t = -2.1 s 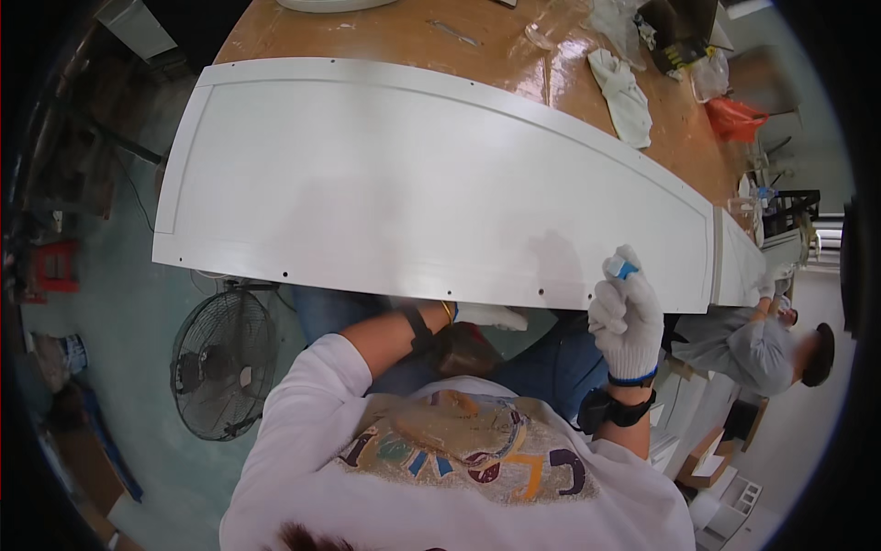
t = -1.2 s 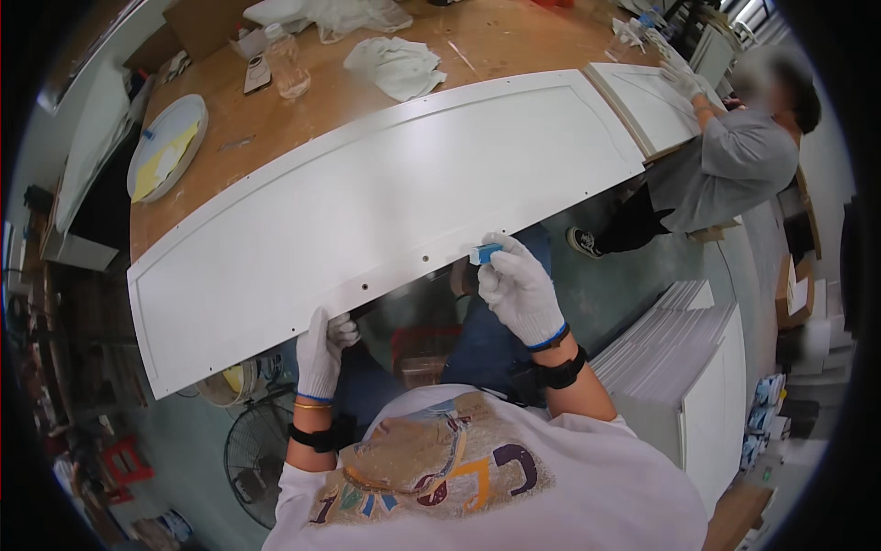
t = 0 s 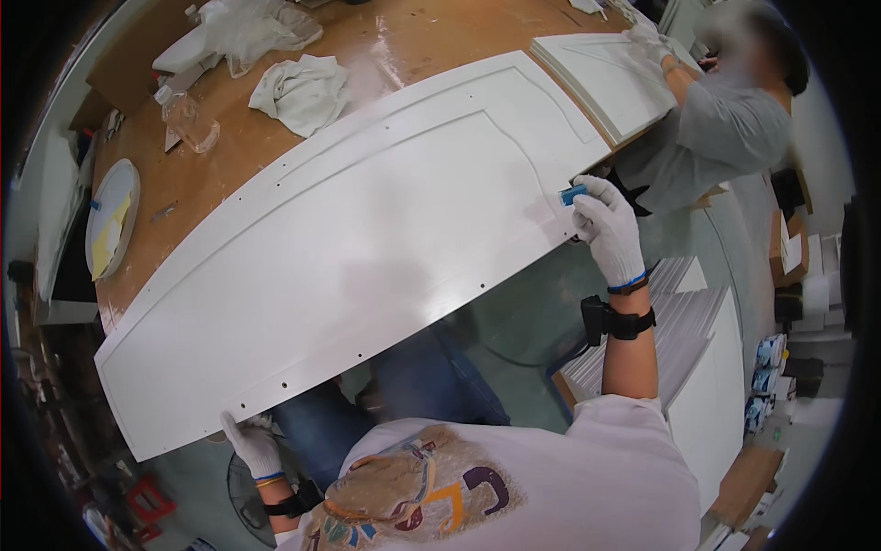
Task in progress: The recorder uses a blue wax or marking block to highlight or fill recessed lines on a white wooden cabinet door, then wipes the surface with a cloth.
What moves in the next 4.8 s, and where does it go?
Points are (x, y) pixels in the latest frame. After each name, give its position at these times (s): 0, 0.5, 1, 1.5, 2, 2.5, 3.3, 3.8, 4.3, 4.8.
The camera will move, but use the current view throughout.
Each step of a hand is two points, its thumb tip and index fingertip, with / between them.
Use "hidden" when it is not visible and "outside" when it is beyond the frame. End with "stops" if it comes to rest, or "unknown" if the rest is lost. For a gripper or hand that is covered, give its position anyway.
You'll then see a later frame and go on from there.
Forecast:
small blue block: (573, 196) (512, 108) (500, 102) (496, 97) (496, 98) (493, 99) (498, 100) (495, 96) (493, 96) (504, 98)
white cabinet door with arched groove: (361, 255) (350, 269) (359, 268) (368, 272) stops
left hand: (222, 415)/(236, 409) (249, 407)/(266, 402) (231, 417)/(248, 423) (232, 425)/(245, 426) (230, 424)/(244, 422) (229, 424)/(243, 419) stops
right hand: (581, 198)/(578, 183) (515, 110)/(520, 99) (500, 106)/(508, 97) (498, 103)/(506, 97) (496, 103)/(504, 97) (495, 103)/(502, 97) (498, 104)/(506, 99) (496, 101)/(502, 96) (492, 100)/(502, 95) (504, 103)/(509, 94)

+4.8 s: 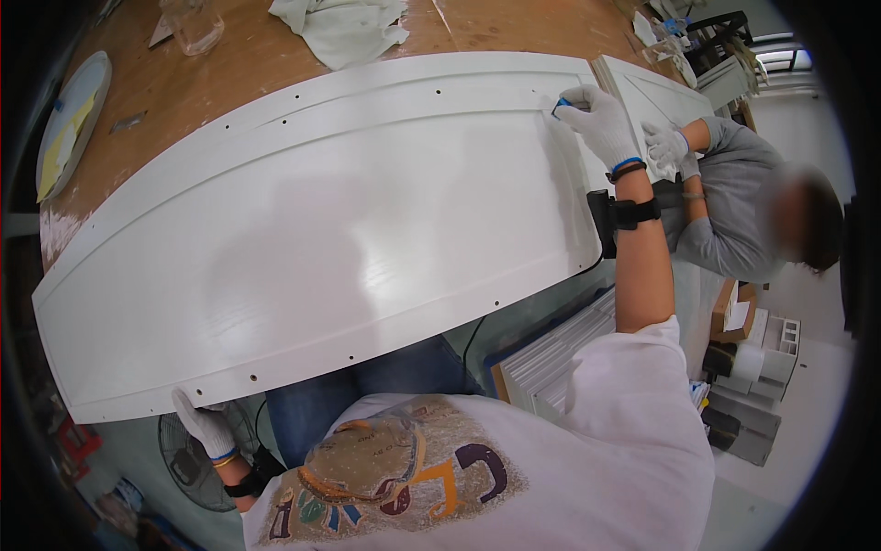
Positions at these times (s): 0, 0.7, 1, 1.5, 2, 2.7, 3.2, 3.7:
small blue block: (563, 103) (554, 107) (560, 137) (563, 139) (566, 146) (575, 172) (580, 191) (586, 220)
white cabinet door with arched groove: (350, 234) (345, 231) (343, 229) (341, 228) (339, 225) stops
right hand: (563, 109)/(567, 101) (559, 113)/(555, 102) (565, 141)/(561, 128) (569, 143)/(563, 130) (574, 151)/(571, 137) (581, 179)/(578, 165) (585, 198)/(583, 183) (589, 230)/(588, 218)

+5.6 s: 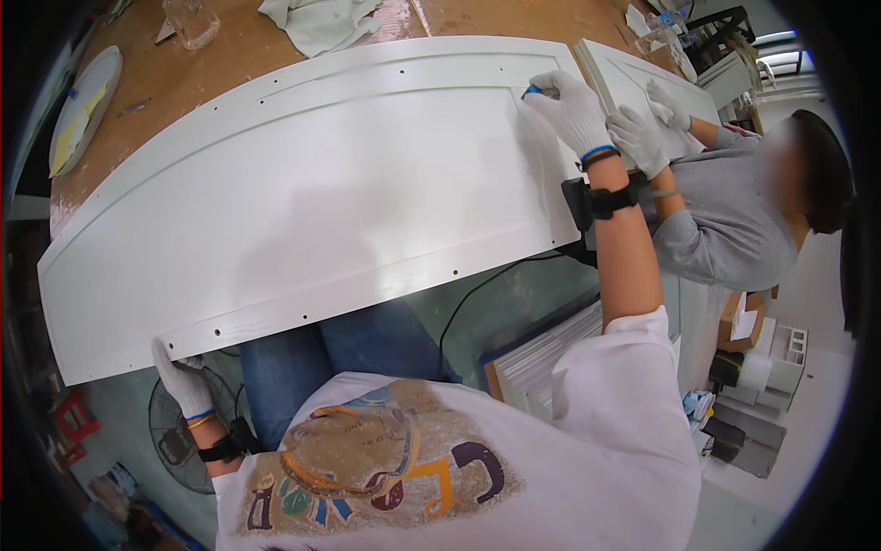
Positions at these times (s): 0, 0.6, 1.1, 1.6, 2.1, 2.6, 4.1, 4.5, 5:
small blue block: (531, 91) (524, 76) (520, 77) (520, 87) (528, 117) (580, 182) (607, 226) (311, 286) (174, 108)
white cabinet door with arched groove: (314, 197) (316, 197) (314, 200) (318, 201) (314, 200) (313, 182) (315, 188) (234, 225) (194, 237)
left hand: (156, 341)/(170, 343) (156, 342)/(168, 341) (155, 343)/(168, 340) (156, 342)/(166, 337) (155, 343)/(169, 341) (151, 329)/(164, 329) (149, 340)/(160, 329) (135, 354)/(152, 340) (116, 372)/(133, 368)
right hand: (535, 98)/(541, 85) (526, 79)/(529, 71) (528, 82)/(527, 74) (525, 93)/(525, 82) (538, 121)/(533, 108) (576, 185)/(577, 170) (609, 224)/(607, 205) (372, 268)/(358, 220) (185, 100)/(192, 86)

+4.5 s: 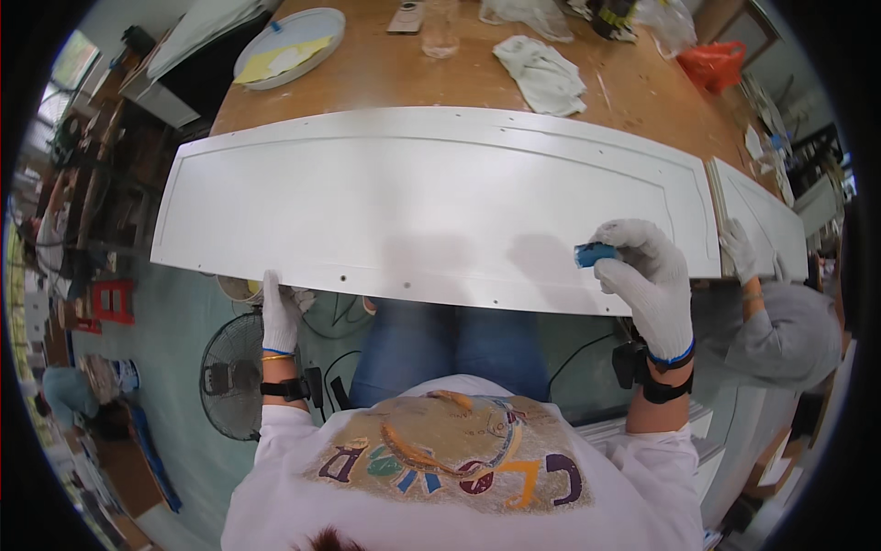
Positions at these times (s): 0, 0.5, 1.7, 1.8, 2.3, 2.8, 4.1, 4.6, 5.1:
small blue block: (593, 253) (450, 96) (306, 57) stops
white cabinet door with arched groove: (427, 214) (329, 199) (271, 195) (262, 197) (304, 183) (385, 242) (664, 471) outside outside
left hand: (270, 270)/(292, 270) (231, 276)/(253, 282) (171, 223)/(159, 225) (175, 218)/(164, 223) (176, 201)/(179, 217) (135, 224)/(150, 231) unknown
right hand: (610, 264)/(611, 233) (456, 94)/(460, 87) (308, 57)/(314, 52) (311, 61)/(316, 57) (447, 310)/(446, 309) (513, 324)/(502, 318) outside outside (393, 548)/(394, 545)

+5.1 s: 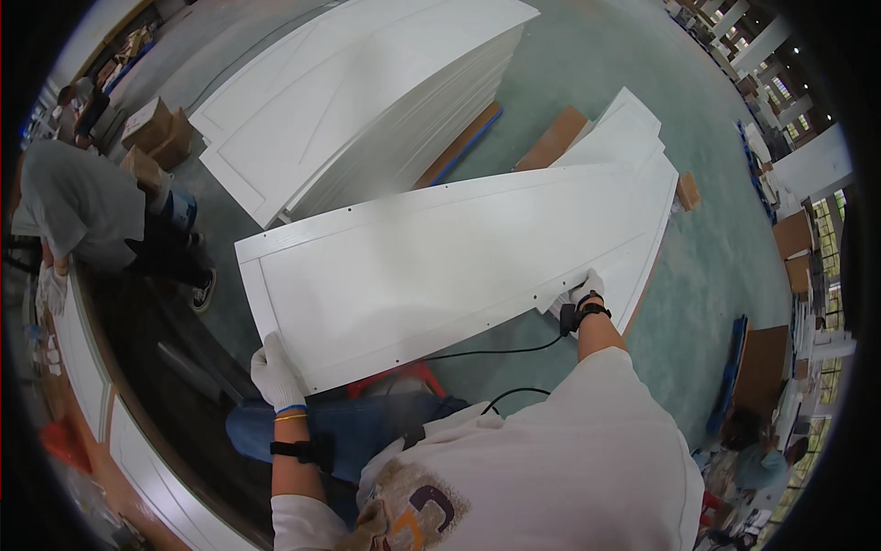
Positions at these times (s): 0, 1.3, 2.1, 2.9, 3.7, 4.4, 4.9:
white cabinet door with arched groove: (461, 269) (507, 242) (602, 195) (135, 351) stops
white wiping cloth: outside outside outside outside outside outside (135, 472)
left hand: (264, 337)/(274, 353) (412, 335)/(412, 335) (283, 376)/(299, 364) outside outside stops
right hand: (578, 269)/(574, 269) (464, 335)/(453, 334) (575, 312)/(577, 302) (201, 481)/(193, 474) (168, 494)/(159, 481) outside (130, 474)/(116, 458)

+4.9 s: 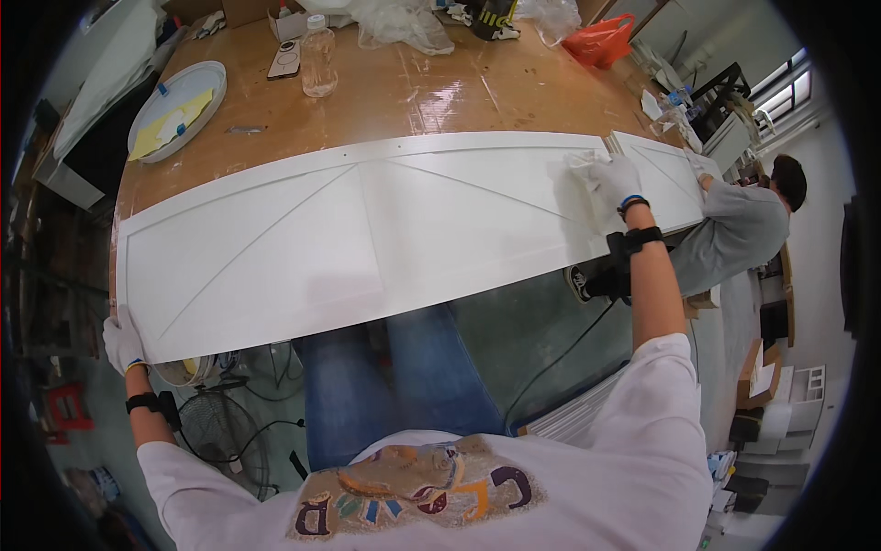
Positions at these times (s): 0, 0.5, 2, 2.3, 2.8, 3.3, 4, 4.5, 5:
white wiping cloth: (585, 179) (463, 158) (491, 164) (537, 208) (491, 200) (508, 202) (460, 187) (580, 230) (401, 198)
left hand: (120, 306)/(116, 322) (115, 318)/(111, 330) (111, 317)/(108, 325) (111, 343)/(108, 347) (177, 341)/(194, 358) (180, 339)/(192, 361) (183, 337)/(197, 355) stops
right hand: (590, 170)/(602, 162) (473, 163)/(472, 155) (497, 161)/(505, 155) (555, 181)/(550, 178) (481, 174)/(487, 169) (485, 180)/(492, 180) (443, 167)/(453, 165) (574, 215)/(583, 210) (388, 191)/(388, 169)

